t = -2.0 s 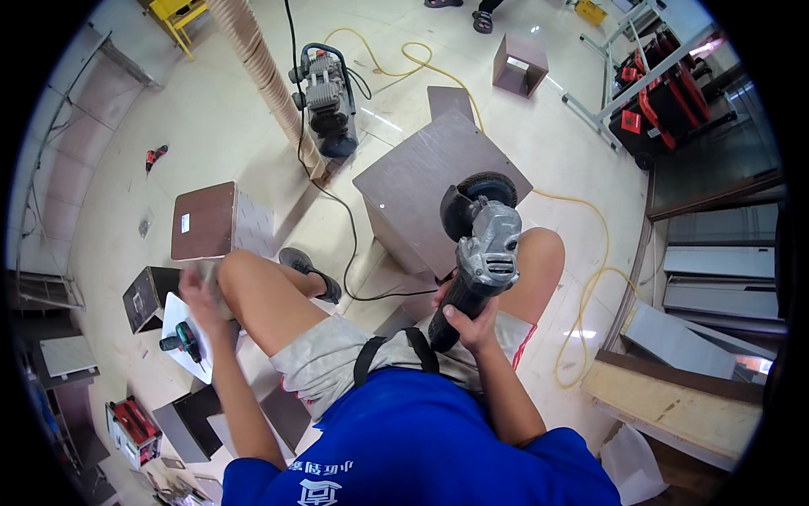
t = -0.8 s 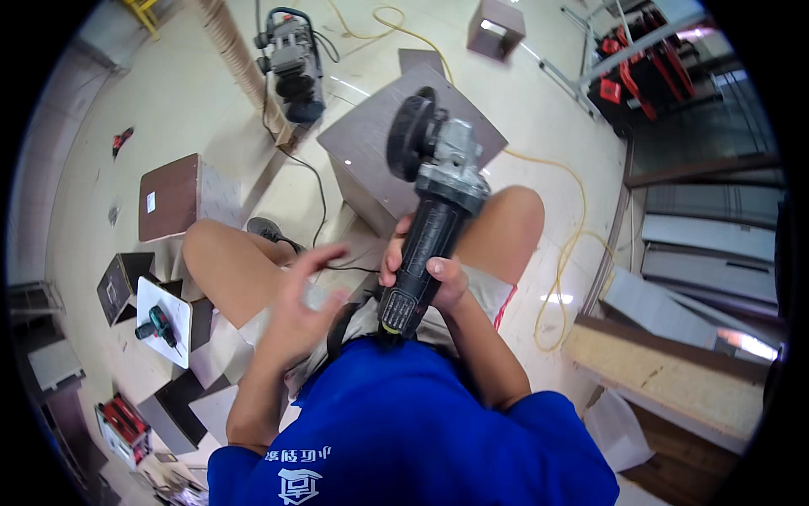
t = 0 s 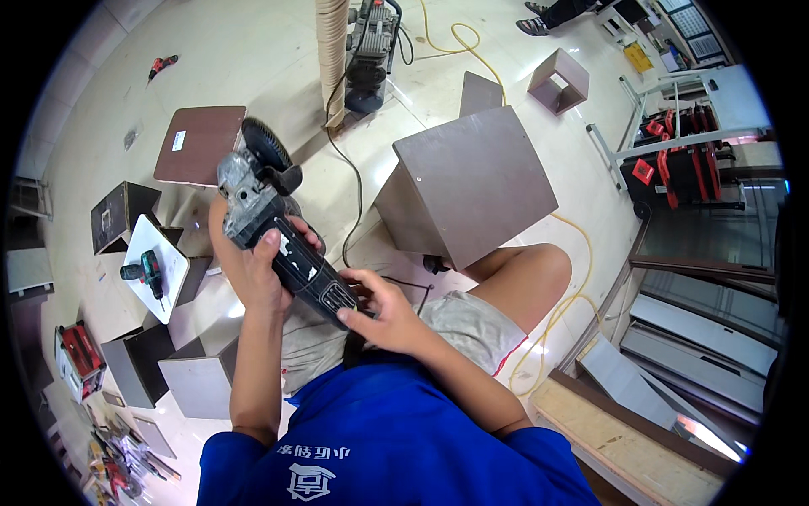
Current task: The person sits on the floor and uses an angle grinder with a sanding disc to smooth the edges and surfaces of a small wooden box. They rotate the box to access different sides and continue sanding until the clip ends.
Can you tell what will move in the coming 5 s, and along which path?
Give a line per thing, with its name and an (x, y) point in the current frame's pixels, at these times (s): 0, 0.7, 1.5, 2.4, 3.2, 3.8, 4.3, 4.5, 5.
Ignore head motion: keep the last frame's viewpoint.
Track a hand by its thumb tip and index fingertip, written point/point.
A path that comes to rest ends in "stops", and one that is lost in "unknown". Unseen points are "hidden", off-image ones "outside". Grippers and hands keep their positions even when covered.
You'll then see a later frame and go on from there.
angle grinder: (281, 240) (290, 193) (283, 195) (314, 196) (324, 204) (322, 185) (318, 190) stops
left hand: (274, 227)/(286, 208) (267, 160)/(298, 169) (257, 163)/(284, 168) (315, 178)/(328, 195) (322, 182)/(333, 216) (317, 158)/(332, 182) stops
right hand: (339, 316)/(340, 272) (347, 267)/(343, 246) (345, 262)/(357, 240) (480, 229)/(485, 203) (480, 227)/(483, 201) (475, 218)/(481, 195) (471, 213)/(477, 193) stops

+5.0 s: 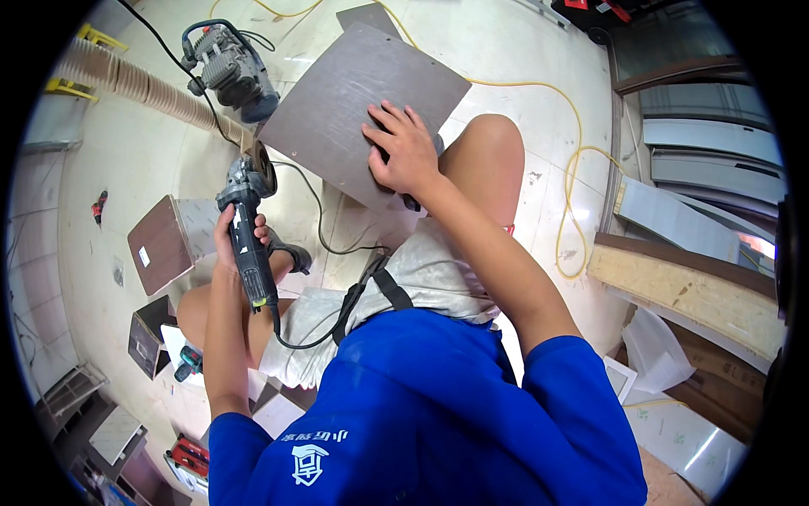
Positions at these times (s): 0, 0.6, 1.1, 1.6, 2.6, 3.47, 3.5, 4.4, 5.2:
angle grinder: (245, 225) (244, 221) (211, 210) (214, 218) (238, 173) (239, 159) (238, 159) (280, 110) (298, 114)
brown wooden box with overhanging top: (362, 114) (362, 114) (362, 114) (368, 126) (422, 72) (401, 68) (402, 73) (379, 111) (379, 111)
left hand: (228, 204)/(253, 205) (226, 195)/(252, 197) (199, 191)/(216, 198) (197, 191)/(205, 196) (241, 153)/(224, 155) (247, 155)/(227, 152) (247, 155)/(226, 152) (271, 88)/(287, 98) (290, 92)/(302, 106)
right hand: (377, 151)/(367, 129) (376, 151)/(367, 130) (406, 158)/(423, 106) (411, 149)/(408, 146) (479, 23)/(496, 40) outside outside/(427, 0) (400, 133)/(413, 110) (407, 154)/(413, 127)

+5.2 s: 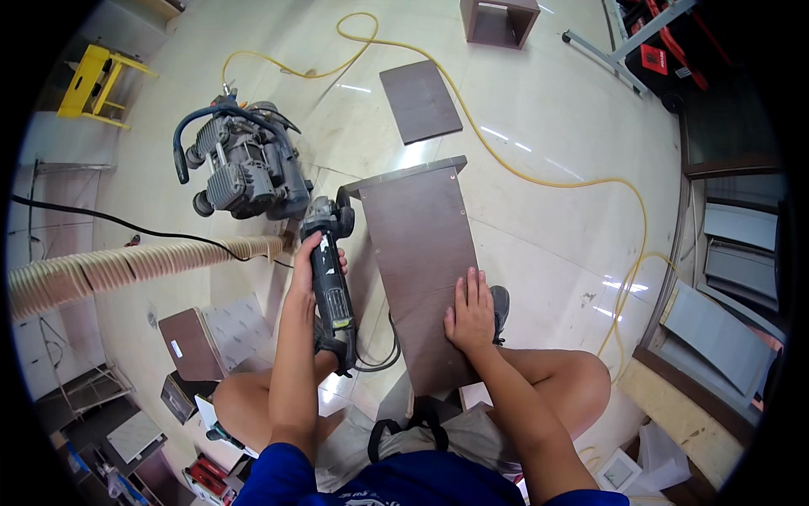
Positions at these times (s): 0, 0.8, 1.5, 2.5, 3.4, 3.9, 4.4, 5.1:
angle grinder: (326, 259) (336, 259) (339, 255) (336, 251) (342, 263) (326, 257) (344, 251) (338, 257)
left hand: (315, 231)/(332, 244) (323, 232)/(342, 244) (331, 230)/(337, 235) (336, 227)/(334, 226) (343, 241)/(339, 239) (321, 237)/(325, 238) (340, 233)/(343, 233) (325, 238)/(348, 249)

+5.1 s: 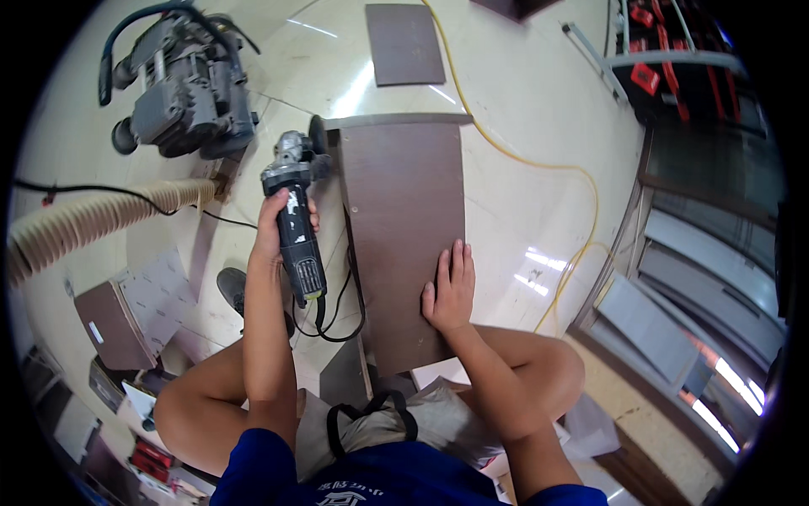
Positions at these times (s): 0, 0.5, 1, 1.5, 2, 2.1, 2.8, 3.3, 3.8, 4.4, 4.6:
angle grinder: (295, 213) (276, 219) (268, 214) (274, 230) (226, 232) (225, 222) (259, 229) (261, 238) (269, 253) (281, 252) (278, 249)
brown wooden box with overhanging top: (404, 234) (404, 234) (404, 234) (404, 234) (407, 234) (409, 223) (452, 160) (451, 166) (427, 182) stops
left hand: (281, 187)/(307, 203) (260, 192)/(289, 200) (256, 182)/(283, 194) (266, 196)/(288, 210) (218, 192)/(232, 198) (220, 185)/(233, 191) (261, 258)/(246, 200) (260, 259)/(268, 217) (267, 259)/(284, 244) (275, 270)/(294, 232) (268, 271)/(290, 230)
right hand: (431, 285)/(447, 251) (425, 284)/(438, 251) (422, 284)/(436, 251) (422, 284)/(437, 251) (453, 236)/(461, 243) (460, 221)/(466, 235) (518, 143)/(524, 155) (522, 160)/(523, 164) (495, 153)/(499, 158) stops

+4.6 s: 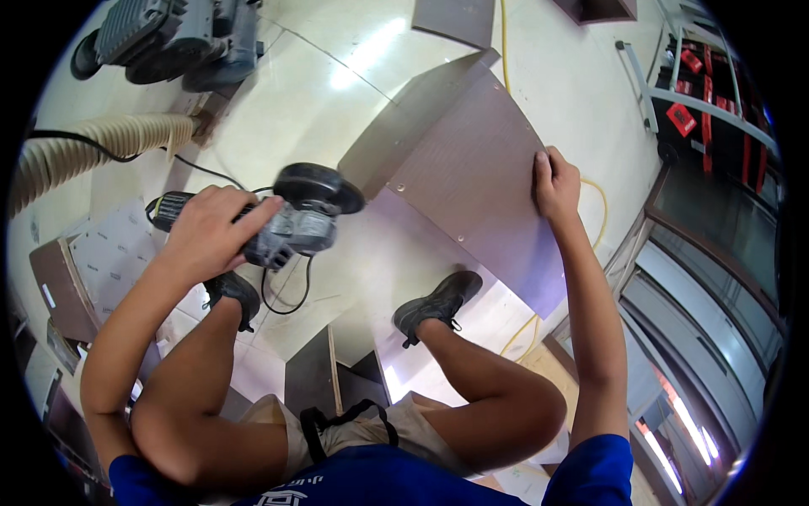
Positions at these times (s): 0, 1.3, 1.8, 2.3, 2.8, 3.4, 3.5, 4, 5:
angle grinder: (259, 223) (249, 230) (273, 223) (263, 217) (272, 212) (270, 219) (278, 221) (274, 229) (268, 226)
left hand: (242, 248)/(279, 200) (242, 236)/(266, 215) (268, 225)/(298, 215) (258, 220)/(292, 209) (265, 216)/(300, 208) (262, 222)/(293, 206) (266, 228)/(300, 207) (254, 249)/(281, 200) (250, 246)/(280, 201)

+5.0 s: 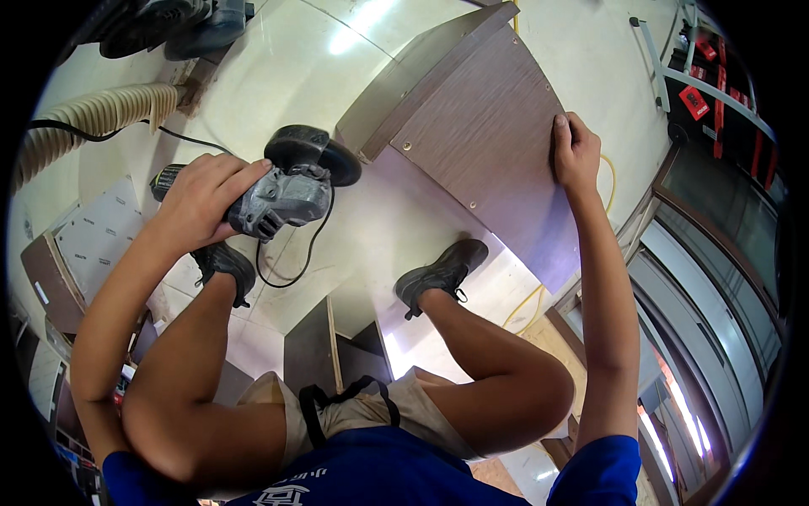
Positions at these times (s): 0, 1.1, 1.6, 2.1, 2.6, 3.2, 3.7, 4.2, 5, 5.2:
angle grinder: (257, 194) (270, 177) (272, 185) (252, 182) (176, 187) (143, 424) (112, 462) hidden (54, 373) (41, 327)
brown wooden box with overhanging top: (478, 129) (495, 132) (484, 134) (478, 133) (488, 136) (492, 149) (492, 149) (514, 157) (537, 189) (538, 228)
left hand: (238, 217)/(269, 165) (261, 175)/(298, 167) (257, 196)/(289, 169) (241, 194)/(264, 156) (198, 233)/(147, 147) (179, 432)/(107, 393) unknown
right hand: (556, 114)/(559, 127) (567, 116)/(570, 138) (561, 116)/(562, 132) (559, 115)/(561, 131) (555, 127)/(569, 115) (262, 360)/(225, 357) (363, 183)/(360, 181) (411, 114)/(416, 124) (638, 329)/(626, 321) (615, 343)/(609, 324)

